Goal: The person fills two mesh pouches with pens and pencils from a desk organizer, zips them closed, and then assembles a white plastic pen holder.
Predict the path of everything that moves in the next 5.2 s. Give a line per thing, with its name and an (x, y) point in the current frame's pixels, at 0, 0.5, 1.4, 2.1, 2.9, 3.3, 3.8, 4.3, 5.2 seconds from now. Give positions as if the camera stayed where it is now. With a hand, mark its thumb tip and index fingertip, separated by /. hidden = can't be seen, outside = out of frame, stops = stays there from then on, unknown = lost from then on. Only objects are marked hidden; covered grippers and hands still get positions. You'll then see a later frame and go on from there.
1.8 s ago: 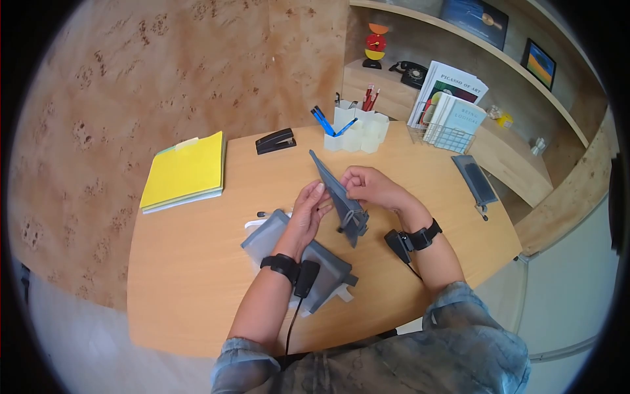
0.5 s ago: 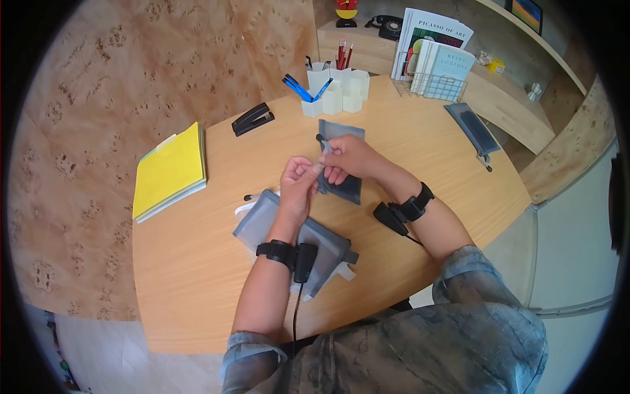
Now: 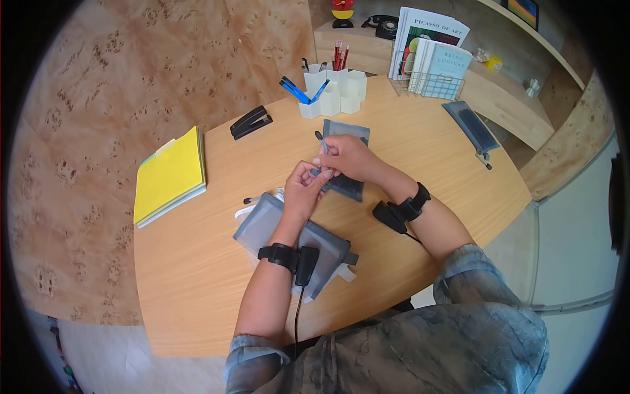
gray mesh zipper pouch: (345, 163) (356, 180) (350, 188) (334, 183) (324, 168) (332, 169) (334, 188) (323, 178) (313, 170)
black pen: hidden hidden hidden hidden hidden hidden hidden (327, 158) (336, 81)
left hand: (328, 171)/(322, 173) (323, 175)/(314, 184) (311, 167)/(315, 175) (325, 171)/(326, 181) (303, 173)/(303, 169) (308, 171)/(305, 167) (327, 181)/(328, 171) (310, 179)/(311, 166) (298, 178)/(298, 171)
right hand: (316, 160)/(326, 162) (367, 122)/(373, 123) (348, 166)/(346, 157) (330, 164)/(333, 162) (347, 153)/(347, 151) (355, 159)/(358, 160) (336, 170)/(344, 171) (329, 157)/(333, 155) (350, 84)/(351, 83)

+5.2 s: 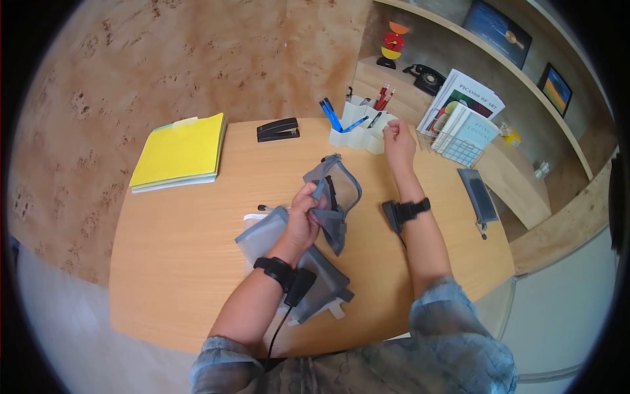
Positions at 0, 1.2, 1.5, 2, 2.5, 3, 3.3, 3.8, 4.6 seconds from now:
black pen: hidden (402, 111) (371, 116) hidden hidden hidden hidden hidden hidden
black pen: hidden hidden hidden hidden (334, 195) (383, 111) (365, 127) stops
left hand: (317, 202)/(319, 195) (314, 198)/(315, 197) (313, 198)/(314, 197) (325, 200)/(329, 199) (326, 203)/(331, 200) (318, 197)/(320, 196) (319, 197)/(321, 197) (332, 204)/(335, 204) (323, 198)/(326, 202)
right hand: (388, 128)/(388, 127) (405, 110)/(421, 98) (382, 119)/(388, 105) (335, 195)/(335, 194) (337, 194)/(337, 186) (404, 100)/(401, 101) (379, 126)/(382, 123) (338, 199)/(344, 196) (354, 171)/(360, 169)

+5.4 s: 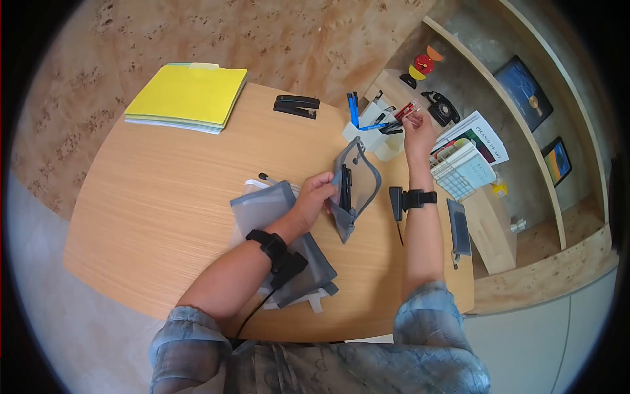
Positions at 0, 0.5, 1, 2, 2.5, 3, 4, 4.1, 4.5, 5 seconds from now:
gray mesh zipper pouch: (354, 187) (351, 195) (353, 199) (354, 191) (354, 190) (354, 190) (355, 209) (356, 204) (357, 194) (357, 192)
black pen: hidden hidden (349, 185) (386, 127) (383, 122) (379, 118) stops
black pen: hidden hidden hidden hidden hidden hidden hidden (362, 181) (421, 130) (394, 119)
left hand: (335, 187)/(337, 191) (339, 191)/(342, 194) (339, 190)/(342, 192) (334, 187)/(336, 191) (335, 187)/(337, 191) (335, 187)/(336, 192) (345, 196)/(346, 201) (342, 193)/(343, 197) stops
right hand: (408, 118)/(414, 115) (354, 182)/(354, 181) (357, 185)/(362, 185) (384, 130)/(388, 123) (371, 125)/(375, 113) (379, 136)/(379, 125) (355, 192)/(357, 179) (363, 186)/(365, 164) (425, 130)/(449, 116) (397, 122)/(403, 112)

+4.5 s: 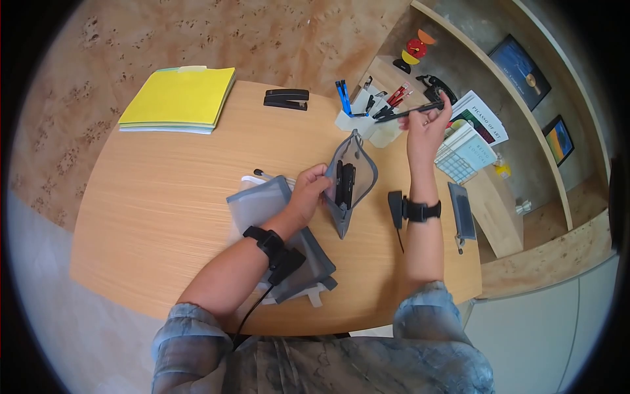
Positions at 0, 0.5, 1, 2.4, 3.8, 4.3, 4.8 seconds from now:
blue pen: (358, 114) (358, 114) (345, 104) (339, 95) hidden hidden hidden
black pen: (411, 111) (384, 104) hidden hidden hidden hidden hidden
left hand: (329, 179)/(330, 183) (330, 179)/(331, 183) (330, 179)/(332, 183) (330, 179)/(331, 183) (332, 176)/(335, 181) (332, 177)/(339, 181) (340, 185)/(345, 189)
right hand: (414, 111)/(439, 95) (386, 106)/(392, 95) (355, 117)/(352, 113) (358, 131)/(352, 128) (402, 93)/(404, 89) (348, 163)/(353, 165) (336, 181)/(337, 181)

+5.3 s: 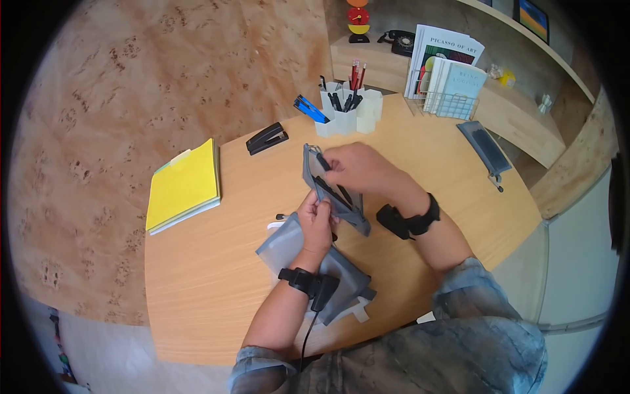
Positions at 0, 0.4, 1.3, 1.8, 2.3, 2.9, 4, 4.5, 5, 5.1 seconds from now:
black pen: (332, 175) (349, 72) hidden hidden hidden hidden hidden hidden hidden hidden
black pen: hidden hidden hidden hidden hidden hidden hidden hidden (353, 99) (357, 76)
right hand: (329, 171)/(336, 165) (347, 66)/(357, 68) (335, 197)/(336, 191) (354, 89)/(355, 91) (345, 89)/(347, 88) (333, 193)/(336, 189) (340, 105)/(342, 102) (338, 199)/(335, 197) (349, 94)/(355, 94) (356, 71)/(363, 70)

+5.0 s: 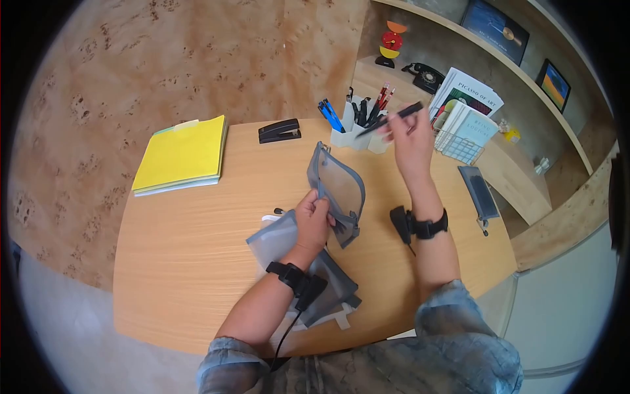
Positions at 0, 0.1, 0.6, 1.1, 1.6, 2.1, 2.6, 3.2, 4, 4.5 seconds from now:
gray mesh zipper pouch: (337, 192) (337, 192) (338, 193) (330, 193) (337, 208) (331, 192) (332, 191) (332, 190) (338, 205) (343, 210)
black pen: (390, 119) (398, 99) hidden hidden hidden hidden hidden hidden hidden hidden
black pen: hidden hidden hidden hidden (339, 206) (403, 91) (365, 111) hidden hidden hidden
left hand: (324, 196)/(332, 201) (325, 196)/(332, 200) (326, 197)/(334, 198) (328, 198)/(333, 199) (333, 203)/(338, 205) (325, 197)/(333, 199) (327, 198)/(335, 196) (327, 199)/(334, 196) (347, 215)/(337, 221) (342, 213)/(336, 220)
right hand: (388, 114)/(392, 115) (399, 95)/(403, 96) (369, 124)/(371, 123) (335, 188)/(337, 184) (336, 201)/(340, 199) (403, 91)/(405, 92) (369, 100)/(371, 83) (359, 124)/(367, 102) (351, 214)/(353, 209) (332, 206)/(331, 202)

